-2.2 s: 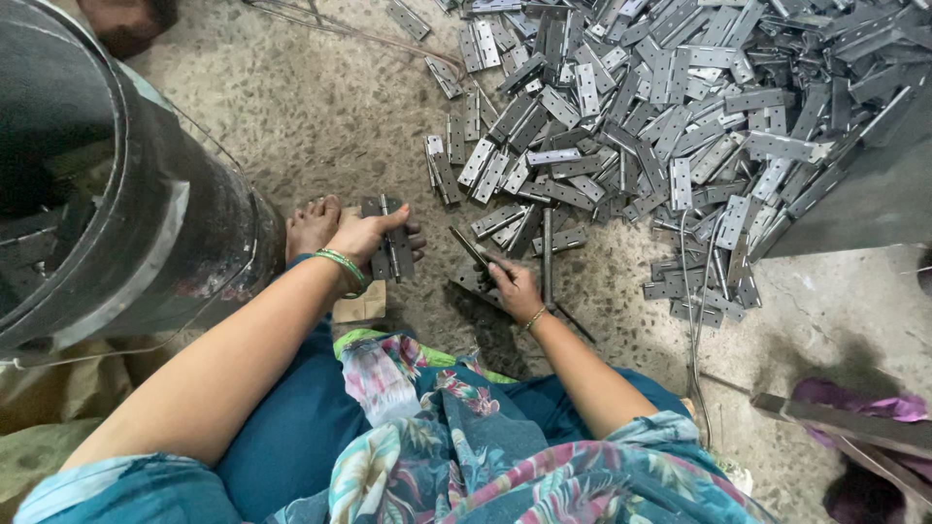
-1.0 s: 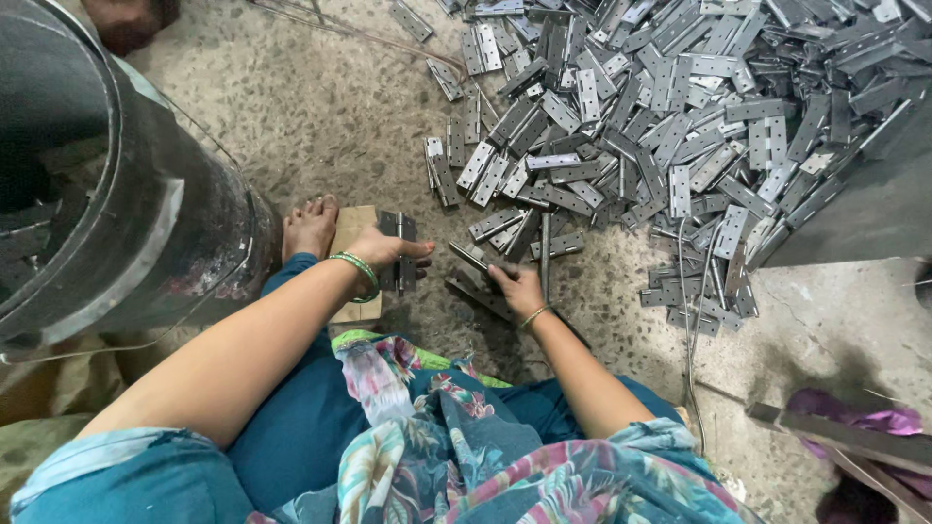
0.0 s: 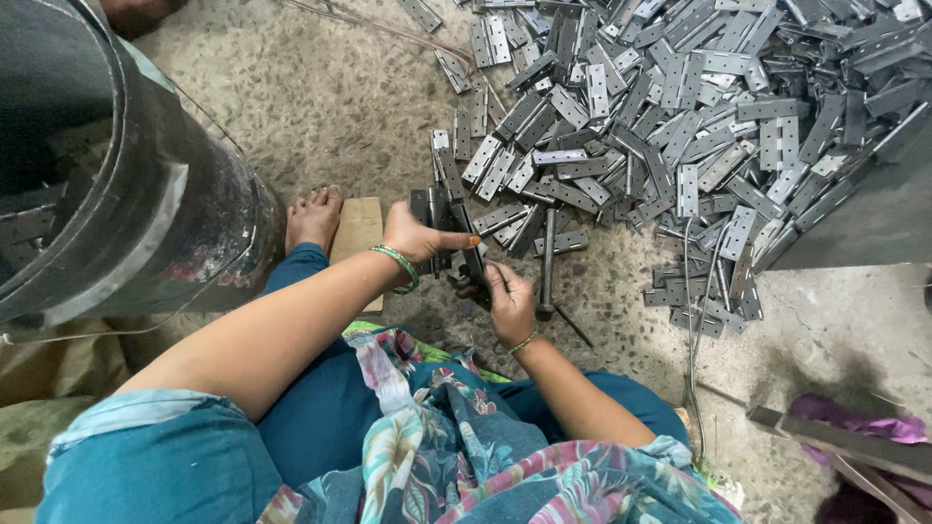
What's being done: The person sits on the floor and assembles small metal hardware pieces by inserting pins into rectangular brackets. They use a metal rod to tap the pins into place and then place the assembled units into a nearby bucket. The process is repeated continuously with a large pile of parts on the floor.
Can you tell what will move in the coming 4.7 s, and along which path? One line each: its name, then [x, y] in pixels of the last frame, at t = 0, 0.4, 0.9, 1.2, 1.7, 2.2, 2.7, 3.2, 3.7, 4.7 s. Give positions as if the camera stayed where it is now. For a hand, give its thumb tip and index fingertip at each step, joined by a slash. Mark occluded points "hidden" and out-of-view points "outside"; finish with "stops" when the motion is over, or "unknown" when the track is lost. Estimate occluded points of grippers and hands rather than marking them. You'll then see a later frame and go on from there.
stack of steel hinges: [431, 227] [431, 233] [437, 240] [441, 240] [429, 247] [462, 301] [451, 255] [417, 239] [405, 230] [421, 247]
steel butt hinge: [467, 243] [470, 249] [472, 246] [476, 260] [500, 239] [472, 279] hidden hidden hidden hidden
steel butt hinge: [561, 243] [561, 243] [561, 243] [561, 243] [561, 243] [561, 243] [561, 243] [572, 250] [560, 222] [498, 230]
left hand: [472, 240]/[453, 221] [463, 244]/[448, 238] [463, 253]/[458, 234] [459, 263]/[462, 239] [417, 181]/[463, 226] [471, 311]/[488, 284] [459, 268]/[465, 239] [435, 233]/[438, 225] [427, 229]/[414, 210] [412, 180]/[450, 223]
right hand: [489, 269]/[473, 267] [485, 272]/[484, 261] [499, 264]/[488, 263] [494, 277]/[482, 272] [509, 276]/[512, 262] [515, 301]/[485, 287] [582, 250]/[588, 220] [587, 267]/[585, 249] [595, 231]/[588, 230] [519, 258]/[520, 239]

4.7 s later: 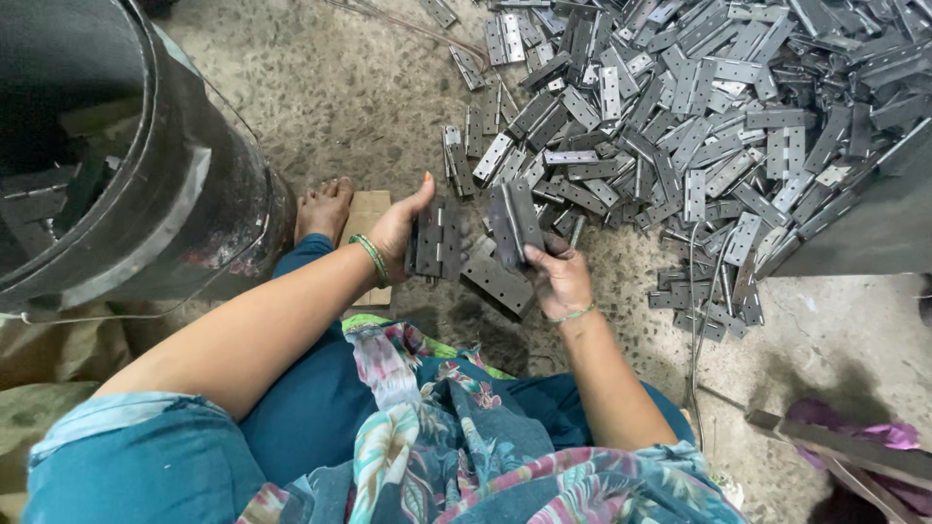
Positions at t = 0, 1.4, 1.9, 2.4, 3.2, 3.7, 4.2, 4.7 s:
stack of steel hinges: [435, 239] [405, 220] [407, 217] [413, 220] [407, 221] [411, 222] [423, 226] [440, 225]
steel butt hinge: [514, 223] [409, 210] hidden hidden hidden hidden hidden hidden
steel butt hinge: hidden [537, 228] [553, 236] [488, 260] [492, 244] [489, 251] [501, 210] [489, 232]
left hand: [429, 172]/[464, 216] [419, 213]/[427, 200] [420, 204]/[428, 200] [424, 214]/[430, 211] [419, 214]/[424, 212] [428, 223]/[432, 212] [448, 222]/[445, 219] [470, 237]/[462, 203]
right hand: [530, 253]/[532, 235] [517, 248]/[524, 228] [564, 238]/[554, 226] [493, 267]/[491, 262] [519, 248]/[512, 257] [509, 261]/[507, 265] [519, 233]/[525, 226] [516, 253]/[505, 250]

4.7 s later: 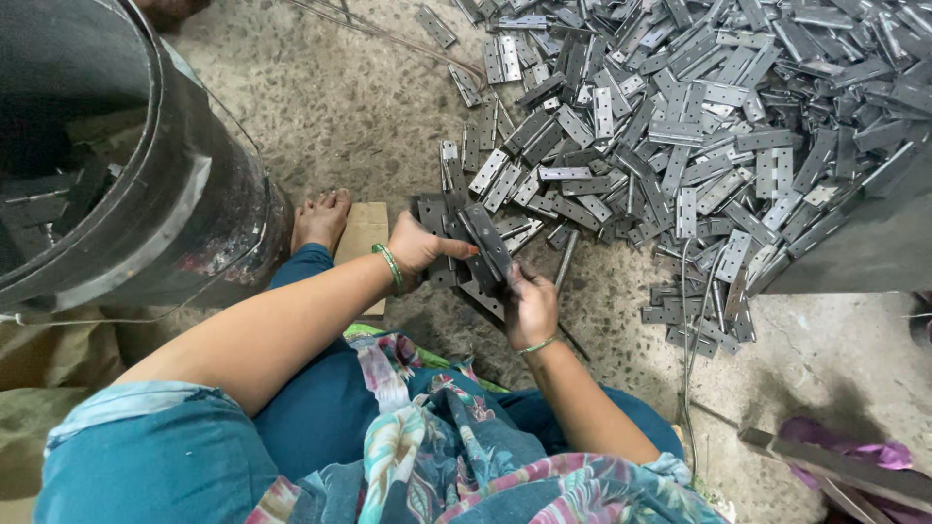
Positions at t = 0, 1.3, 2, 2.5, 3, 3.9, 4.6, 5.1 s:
stack of steel hinges: [440, 240] [442, 230] [405, 222] [410, 212] [413, 216] [429, 221] [468, 264] [501, 281]
steel butt hinge: [488, 247] [456, 225] [407, 223] [413, 212] [415, 216] hidden hidden hidden
steel butt hinge: [577, 213] [577, 213] [596, 214] [550, 227] [487, 269] [454, 190] [473, 269] hidden
left hand: [470, 253]/[462, 219] [449, 230]/[459, 219] [408, 214]/[431, 198] [421, 195]/[431, 192] [423, 199]/[434, 197] [424, 186]/[456, 195] [475, 253]/[488, 248] [523, 293]/[522, 274]
right hand: [514, 269]/[503, 265] [522, 259]/[525, 236] [581, 231]/[583, 219] [562, 232]/[551, 227] [503, 280]/[503, 288] [473, 244]/[461, 203] [463, 319]/[471, 275] [499, 306]/[498, 284]

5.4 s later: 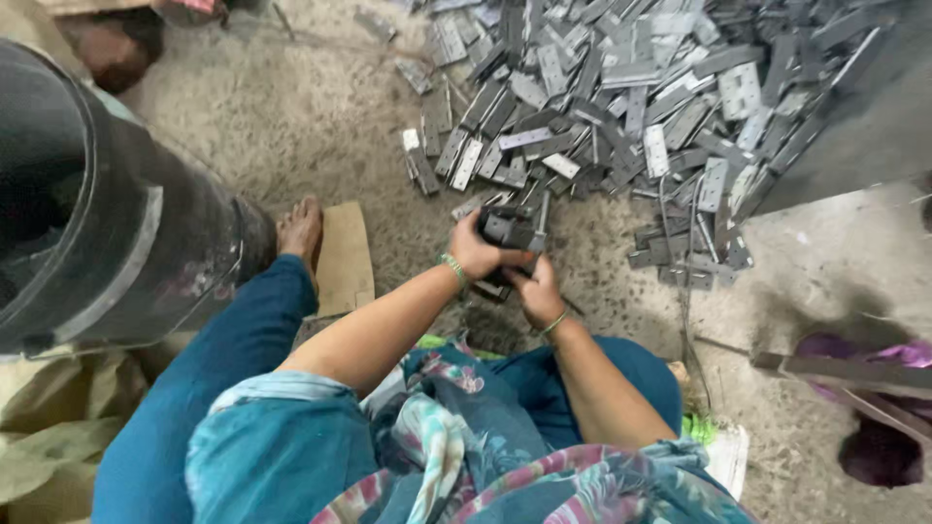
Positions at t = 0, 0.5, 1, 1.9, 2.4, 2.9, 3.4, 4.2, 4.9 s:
stack of steel hinges: [508, 237] [478, 252] [484, 269] [478, 266] [478, 262] [479, 262] [482, 259] [481, 259] [434, 197]
long metal rod with bolt head: [543, 226] [543, 226] [543, 226] [551, 238] [459, 261] [470, 250] [483, 247] [461, 253] [559, 238]
left hand: [520, 256]/[486, 216] [499, 266]/[480, 242] [499, 276]/[481, 251] [495, 277]/[481, 251] [490, 273]/[478, 246] [490, 269]/[480, 247] [494, 273]/[479, 250] [487, 270]/[478, 247] [410, 187]/[418, 181]
right hand: [506, 271]/[512, 249] [500, 269]/[495, 240] [507, 281]/[495, 256] [554, 250]/[561, 255] [495, 293]/[505, 293] [500, 285]/[505, 293] [501, 292]/[502, 295] [495, 291]/[507, 298] [577, 237]/[563, 252]

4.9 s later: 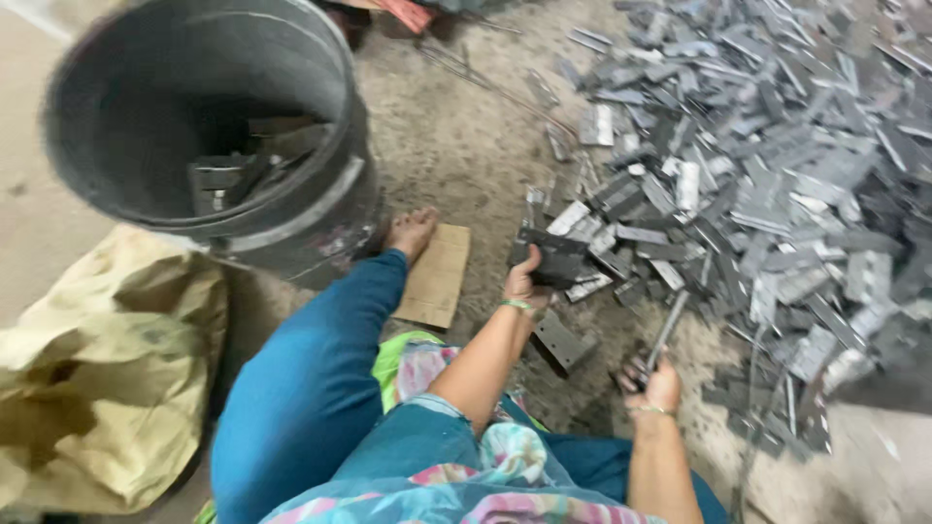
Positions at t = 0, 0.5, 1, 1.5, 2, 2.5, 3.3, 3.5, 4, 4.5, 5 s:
stack of steel hinges: [550, 258] [208, 170] [300, 177] stops
long metal rod with bolt head: [663, 338] [659, 347] [717, 362] [673, 351] stops
steel butt hinge: [622, 266] [622, 266] [622, 266] [622, 266] [630, 266] [587, 296] [569, 317] [571, 310] [574, 303] [541, 305] [542, 313]
left hand: [533, 241]/[538, 238] [346, 63]/[387, 33] unknown
right hand: [664, 342]/[646, 351] [662, 344]/[642, 349] [702, 366]/[699, 375] [629, 308]/[651, 286] [612, 286]/[617, 276] [588, 311]/[581, 309] [569, 339]/[561, 328] [578, 335]/[562, 323] [576, 329]/[555, 327] [548, 319]/[548, 318] [545, 323]/[547, 320]

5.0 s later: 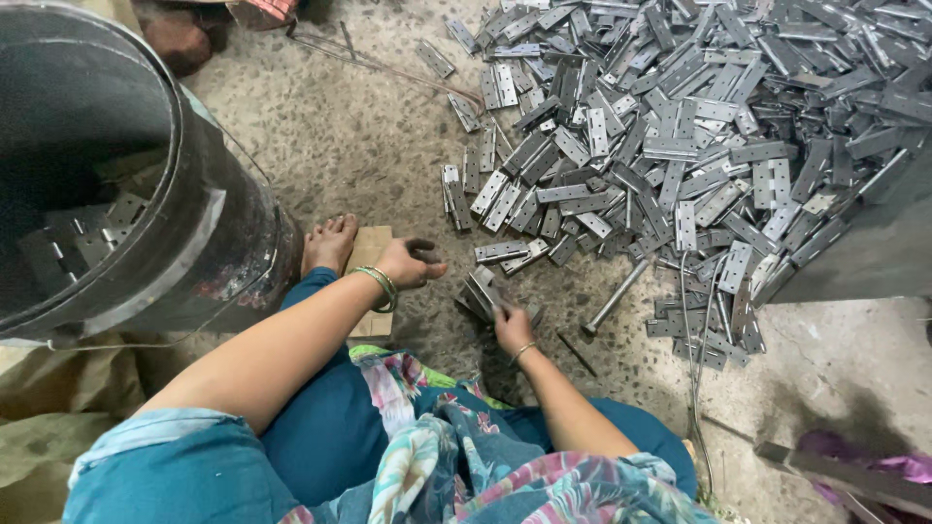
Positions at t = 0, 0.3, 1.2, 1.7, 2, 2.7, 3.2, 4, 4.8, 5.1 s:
steel butt hinge: [485, 295] [482, 275] [481, 283] [435, 268] [424, 255] [429, 244] [417, 247] [445, 324] [412, 264] [411, 261]
steel butt hinge: [501, 252] [501, 252] [501, 252] [501, 252] [499, 256] [522, 255] [486, 282] [463, 295] [413, 260] [411, 258]
left hand: [445, 270]/[436, 252] [475, 280]/[460, 262] [473, 292]/[476, 272] [448, 266]/[445, 249] [429, 252]/[431, 231] [445, 244]/[449, 223] [437, 238]/[438, 234] [469, 298]/[482, 297] [430, 259]/[434, 253] [432, 256]/[436, 252]
right hand: [494, 302]/[495, 298] [495, 297]/[495, 285] [504, 294]/[492, 291] [484, 276]/[483, 264] [514, 276]/[505, 247] [536, 262]/[524, 263] [503, 293]/[507, 287] [504, 319]/[478, 298] [542, 280]/[527, 255] [538, 269]/[534, 260]

